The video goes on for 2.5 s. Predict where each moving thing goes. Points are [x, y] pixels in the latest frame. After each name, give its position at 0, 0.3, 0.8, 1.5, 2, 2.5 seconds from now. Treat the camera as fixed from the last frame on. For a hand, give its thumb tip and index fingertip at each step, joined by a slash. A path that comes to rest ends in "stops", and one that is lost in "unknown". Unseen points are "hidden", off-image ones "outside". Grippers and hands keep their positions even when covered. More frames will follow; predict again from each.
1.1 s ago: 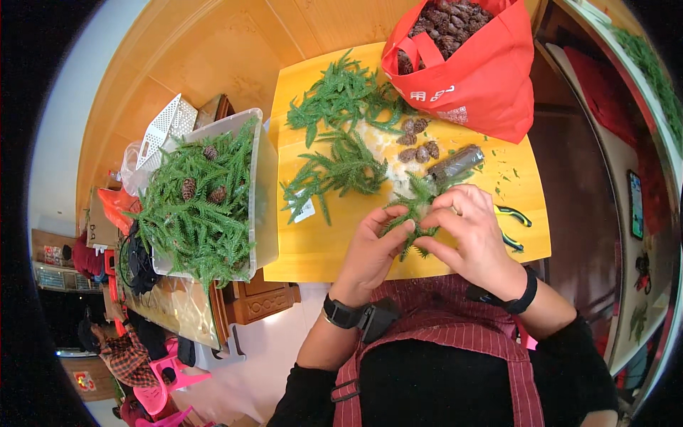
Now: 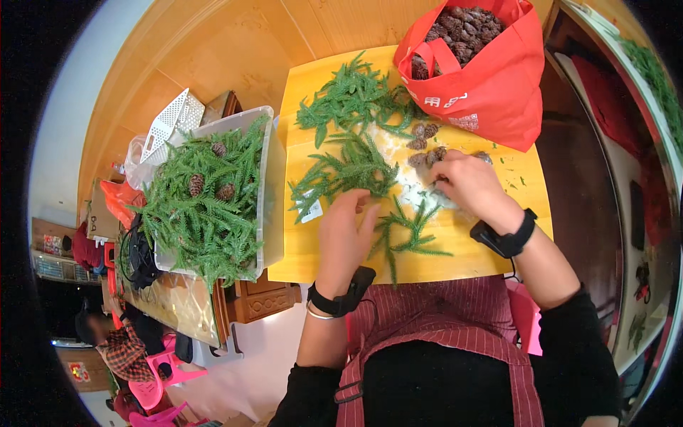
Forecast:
small brown pine cone: [417, 160] [417, 160] [407, 159] [388, 156] [400, 190] [427, 192]
thin piece of wire: hidden hidden hidden hidden [479, 139] [453, 198]
left hand: [377, 208]/[368, 195] [400, 195]/[398, 179] [420, 165]/[427, 155] [389, 153]/[393, 139] [388, 193]/[392, 175] [429, 206]/[415, 169]
right hand: [444, 183]/[442, 181] [435, 175]/[433, 177] [434, 182]/[435, 183] [421, 183]/[423, 178] [486, 139]/[485, 131] [469, 195]/[475, 189]

